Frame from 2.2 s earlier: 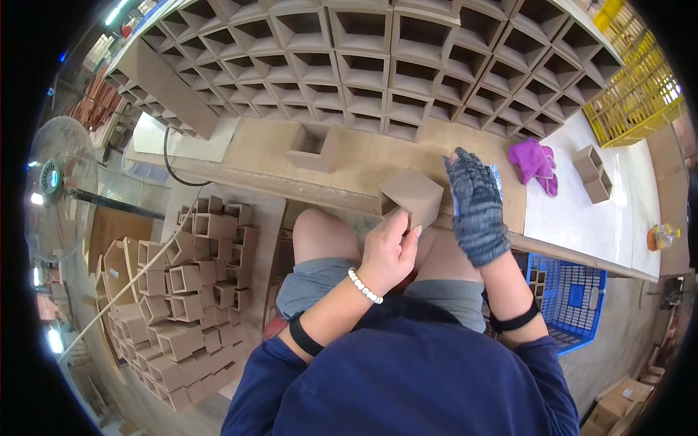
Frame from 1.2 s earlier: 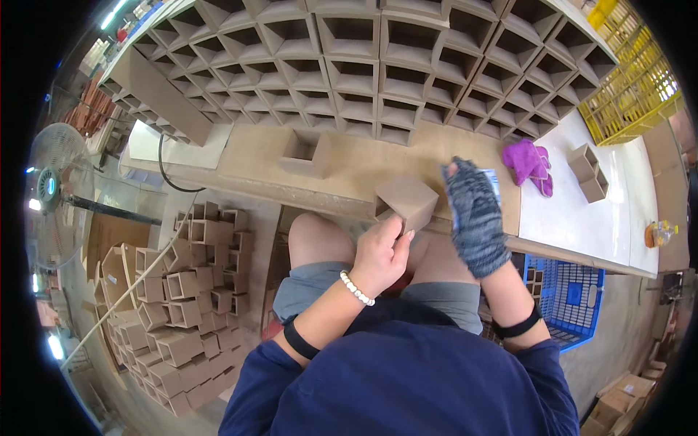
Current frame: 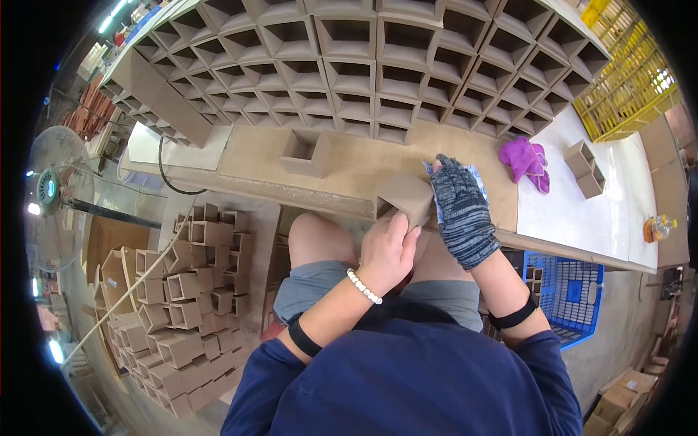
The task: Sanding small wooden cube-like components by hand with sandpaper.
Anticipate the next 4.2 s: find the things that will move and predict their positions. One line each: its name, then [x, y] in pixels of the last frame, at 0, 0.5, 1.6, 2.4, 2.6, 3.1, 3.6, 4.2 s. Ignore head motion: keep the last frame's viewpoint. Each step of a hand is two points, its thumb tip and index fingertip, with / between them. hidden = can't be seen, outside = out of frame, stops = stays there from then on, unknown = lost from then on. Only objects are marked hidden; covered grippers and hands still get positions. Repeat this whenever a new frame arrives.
small hollow wooden cube: [404, 199] [390, 197] [394, 231] [400, 242] [397, 238] [388, 237] [391, 232] [402, 232]
sandpaper sheet with blue-printed back: [456, 190] [433, 212] [439, 197] [460, 178] [448, 190] [430, 200] [419, 225] [462, 183]
left hand: [414, 236]/[406, 226] [410, 234]/[402, 231] [375, 206]/[391, 215] [368, 202]/[396, 210] [359, 196]/[389, 201] [369, 199]/[396, 199] [374, 212]/[389, 212] [379, 217]/[392, 210]
right hand: [439, 191]/[433, 163] [408, 226]/[400, 196] [417, 240]/[401, 213] [448, 194]/[435, 170] [435, 215]/[421, 189] [410, 233]/[396, 206] [408, 265]/[391, 244] [442, 213]/[437, 182]

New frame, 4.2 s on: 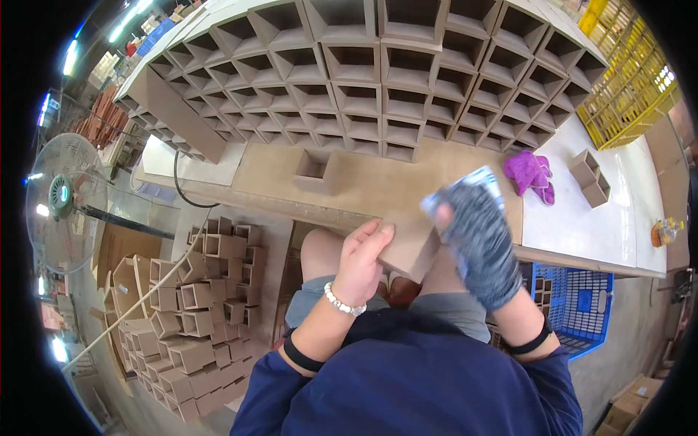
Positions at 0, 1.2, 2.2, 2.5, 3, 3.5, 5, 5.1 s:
small hollow wooden cube: [409, 246] [403, 233] [400, 233] [411, 240] [396, 242] [391, 245] [400, 253] [412, 250]
sandpaper sheet with blue-printed back: [466, 198] [474, 195] [461, 207] [470, 187] [447, 213] [429, 225] [433, 208] [469, 191]
left hand: [387, 233]/[399, 225] [387, 224]/[401, 219] [382, 224]/[396, 222] [389, 220]/[402, 221] [382, 220]/[396, 227] [375, 225]/[394, 229] [389, 236]/[406, 229] [390, 230]/[407, 230]
right hand: [447, 227]/[442, 199] [449, 220]/[437, 198] [445, 245]/[426, 217] [443, 216]/[429, 189] [425, 262]/[410, 237] [419, 272]/[398, 252] [420, 247]/[404, 226] [452, 206]/[441, 184]

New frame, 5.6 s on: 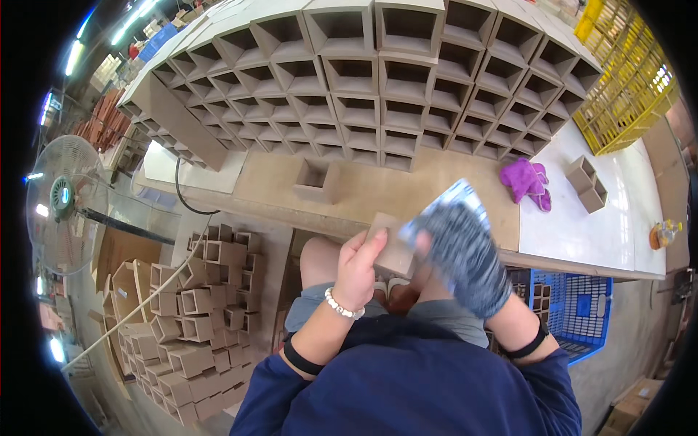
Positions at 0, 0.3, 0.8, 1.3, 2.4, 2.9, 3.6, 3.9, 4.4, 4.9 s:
small hollow wooden cube: [395, 246] [406, 259] [399, 257] [399, 257] [385, 240] [436, 232] [587, 217] stops
sandpaper sheet with blue-printed back: [448, 216] [460, 196] [475, 195] [452, 195] [480, 231] [473, 266] [532, 231] [550, 220] [573, 203] [506, 203]
left hand: [380, 233]/[394, 232] [383, 237]/[398, 238] [370, 234]/[396, 231] [370, 234]/[395, 230] [380, 253]/[379, 237] [419, 257]/[425, 255] [291, 253]/[279, 238] [225, 276]/[212, 268] [161, 336]/[150, 335] [276, 242]/[266, 227]
right hand: [431, 254]/[420, 231] [440, 222]/[425, 198] [467, 207]/[451, 179] [429, 238]/[417, 210] [495, 236]/[481, 214] [434, 281]/[432, 267] [595, 234]/[591, 221] [597, 227]/[598, 212] [562, 201]/[548, 187] [529, 197]/[507, 187]

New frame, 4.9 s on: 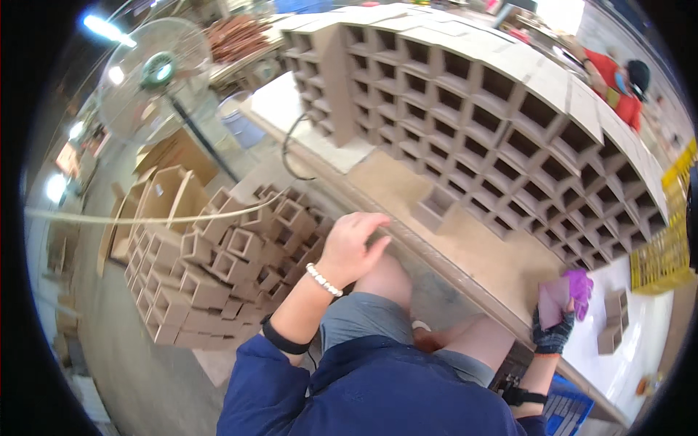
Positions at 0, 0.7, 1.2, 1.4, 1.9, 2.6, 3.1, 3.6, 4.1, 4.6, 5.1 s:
small hollow wooden cube: [434, 207] [480, 262] [484, 275] [491, 281] [487, 276] [485, 276] [491, 289] [491, 277] stops
sandpaper sheet with blue-printed back: [554, 300] [541, 299] [513, 294] [536, 294] [503, 298] [512, 293] [536, 294] [527, 287] stops
left hand: [382, 239]/[384, 222] [478, 279]/[473, 276] [483, 309]/[477, 305] [482, 310]/[484, 302] [483, 311]/[477, 307] [483, 311]/[480, 308] [490, 301]/[492, 283] [486, 301]/[491, 285] [490, 300]/[489, 287] [488, 305]/[496, 288] [486, 302]/[499, 280]
right hand: [573, 303]/[560, 288] [543, 308]/[553, 284] [498, 301]/[505, 278] [521, 293]/[527, 270] [497, 304]/[496, 282] [499, 305]/[504, 281] [537, 300]/[539, 271] [508, 292]/[512, 269] [512, 295]/[519, 271] [497, 298]/[507, 268] [499, 298]/[509, 267]

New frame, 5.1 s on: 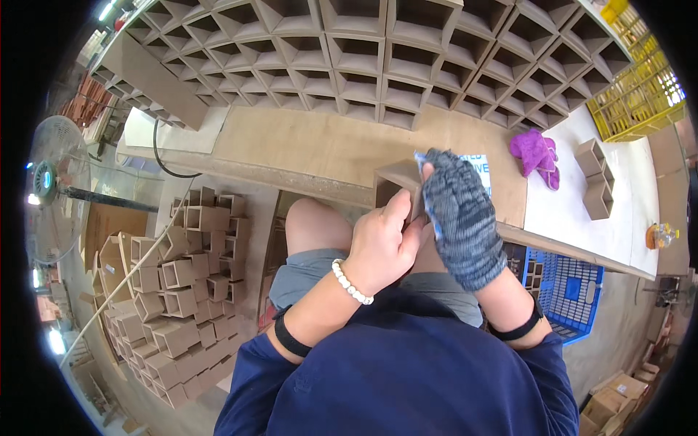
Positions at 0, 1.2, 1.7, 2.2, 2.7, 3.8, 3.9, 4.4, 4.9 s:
small hollow wooden cube: [399, 187] [416, 216] [401, 201] [411, 182] [414, 180] [407, 182] [407, 180] [400, 180] [389, 180]
sandpaper sheet with blue-printed back: [454, 183] [469, 172] [450, 186] [487, 181] [481, 174] [487, 164] [487, 165] [457, 175] [434, 188]
left hand: [415, 219]/[417, 186] [415, 229]/[422, 211] [410, 233]/[408, 226] [412, 216]/[408, 203] [416, 214]/[412, 199] [397, 193]/[404, 180] [410, 205]/[411, 186] [411, 220]/[412, 201] [408, 218]/[408, 196]
right hand: [429, 207]/[423, 165] [439, 205]/[427, 178] [436, 214]/[420, 180] [460, 180]/[455, 155] [459, 177]/[454, 146] [491, 187]/[486, 138] [486, 188]/[483, 138] [441, 194]/[431, 157] [420, 204]/[409, 177]

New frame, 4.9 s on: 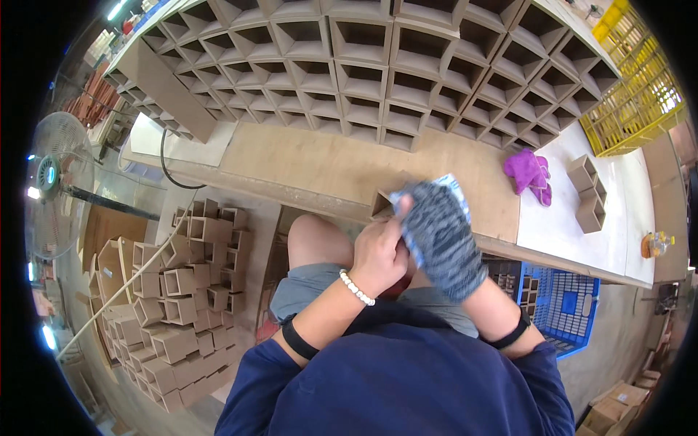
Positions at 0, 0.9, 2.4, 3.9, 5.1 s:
small hollow wooden cube: [390, 198] [409, 202] [406, 203] [395, 242] [395, 232]
sandpaper sheet with blue-printed back: [433, 207] [472, 189] [467, 189] [451, 202] [472, 177]
left hand: [407, 235]/[408, 214] [407, 240]/[406, 223] [406, 237]/[406, 223] [376, 201]/[398, 210] [360, 199]/[389, 202]
right hand: [419, 221]/[410, 196] [444, 194]/[442, 172] [439, 203]/[431, 177] [426, 255]/[408, 230] [460, 201]/[451, 163]

